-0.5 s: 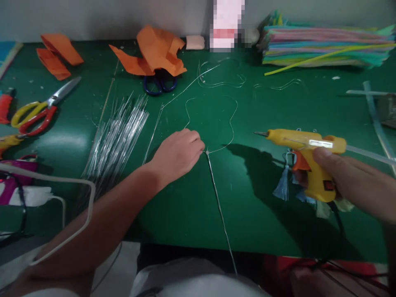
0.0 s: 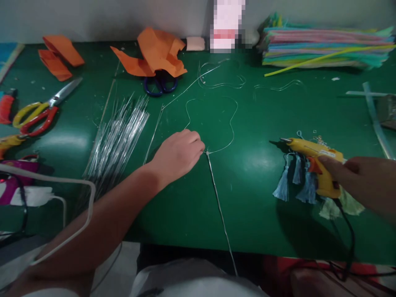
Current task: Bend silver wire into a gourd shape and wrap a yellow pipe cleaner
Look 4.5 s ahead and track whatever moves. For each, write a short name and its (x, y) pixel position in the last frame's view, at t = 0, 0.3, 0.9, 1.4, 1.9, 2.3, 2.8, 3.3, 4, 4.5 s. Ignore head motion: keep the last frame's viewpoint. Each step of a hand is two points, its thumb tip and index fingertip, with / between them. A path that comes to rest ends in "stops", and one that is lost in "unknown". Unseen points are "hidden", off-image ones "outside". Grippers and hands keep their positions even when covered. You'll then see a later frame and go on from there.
yellow hot glue gun: (315, 152) (319, 152) (327, 152) stops
silver wire gourd frame with stem: (207, 153) (207, 153) (208, 154) (207, 153) (209, 152) (209, 152) (212, 152) (212, 153) (215, 155) (215, 155)
curved silver wire piece: (231, 123) (231, 123) (231, 122) (239, 117) (239, 118) (241, 117) (253, 121) (250, 126) stops
left hand: (200, 150)/(200, 153) (201, 150)/(200, 153) (200, 150)/(200, 150) (215, 196)/(217, 201) (206, 194)/(209, 203) (208, 196)/(210, 202) (203, 153)/(208, 150) (208, 150)/(210, 150) (213, 174)/(214, 174) (210, 174)/(212, 174)

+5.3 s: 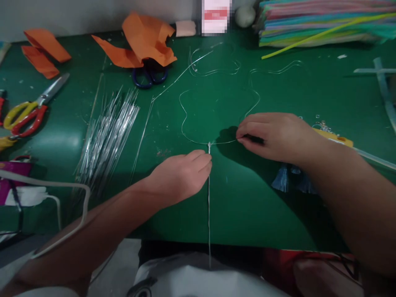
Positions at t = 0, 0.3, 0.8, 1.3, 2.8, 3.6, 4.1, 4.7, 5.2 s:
left hand: (204, 168)/(206, 168) (203, 168)/(206, 168) (203, 154)/(207, 153) (199, 143)/(201, 146) (196, 142)/(199, 144) (197, 142)/(198, 145) (196, 143)/(197, 145) (200, 139)/(202, 133) (199, 142)/(188, 97)
right hand: (242, 139)/(237, 141) (241, 139)/(236, 142) (240, 139)/(236, 141) (239, 140)/(235, 141) (237, 140)/(230, 143) (237, 140)/(229, 142) (236, 140)/(230, 142) (236, 136)/(230, 132) (232, 134)/(244, 93)

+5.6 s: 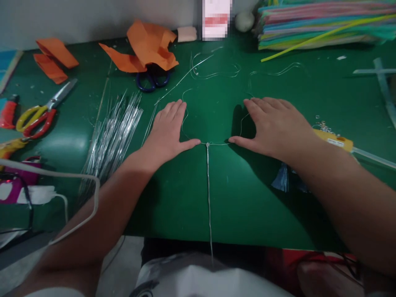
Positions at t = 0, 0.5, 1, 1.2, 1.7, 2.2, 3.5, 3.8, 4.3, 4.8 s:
silver wire gourd frame with stem: (207, 145) (208, 146) (208, 145) (207, 146) (202, 148) (202, 148) (198, 150) (195, 150) (206, 151) (213, 151)
curved silver wire piece: (243, 119) (244, 118) (235, 116) (231, 115) (222, 116) (221, 113) (221, 115) (219, 116) (225, 113) (230, 117)
left hand: (199, 141)/(190, 102) (199, 141)/(192, 104) (200, 140)/(192, 105) (202, 139)/(194, 105) (206, 139)/(198, 103) (183, 110)/(189, 102) (198, 86)/(198, 90) (199, 92)/(200, 94) (202, 89)/(204, 92) (203, 88)/(205, 90)
right hand: (231, 139)/(244, 100) (238, 125)/(244, 108) (229, 135)/(232, 103) (226, 142)/(224, 108) (225, 149)/(218, 117) (247, 118)/(247, 94) (218, 90)/(215, 94) (220, 91)/(215, 93) (223, 91)/(215, 93) (220, 89)/(216, 93)

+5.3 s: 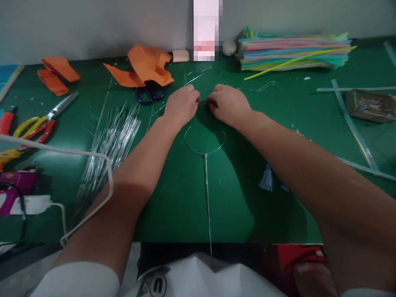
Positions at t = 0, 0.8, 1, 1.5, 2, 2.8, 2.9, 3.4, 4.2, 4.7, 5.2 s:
curved silver wire piece: (220, 125) (220, 132) stops
left hand: (195, 101)/(199, 104) (195, 101)/(200, 103) (195, 100)/(200, 103) (195, 100)/(200, 103) (194, 101)/(199, 103) (197, 150)/(201, 149) (200, 157)/(197, 159) (201, 173)/(196, 174) (189, 152)/(196, 150) (191, 163)/(199, 154) (196, 163)/(200, 151)
right hand: (211, 102)/(209, 105) (209, 107)/(204, 106) (207, 107)/(204, 107) (208, 108)/(204, 107) (206, 107)/(203, 107) (212, 110)/(201, 105) stops

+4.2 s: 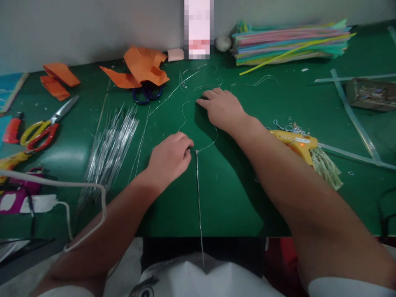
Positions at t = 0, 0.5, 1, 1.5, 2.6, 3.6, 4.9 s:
left hand: (186, 150)/(192, 147) (187, 160)/(195, 151) (192, 160)/(197, 148) (193, 162)/(197, 149) (190, 171)/(193, 155) (196, 164)/(190, 164) (199, 160)/(196, 144)

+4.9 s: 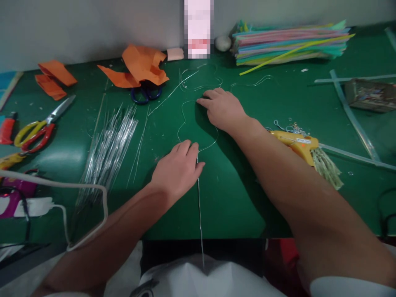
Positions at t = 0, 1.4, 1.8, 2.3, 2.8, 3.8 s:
left hand: (200, 161)/(197, 145) (199, 162)/(198, 146) (199, 162)/(197, 147) (200, 162)/(197, 154) (199, 162)/(199, 149) (198, 162)/(201, 146)

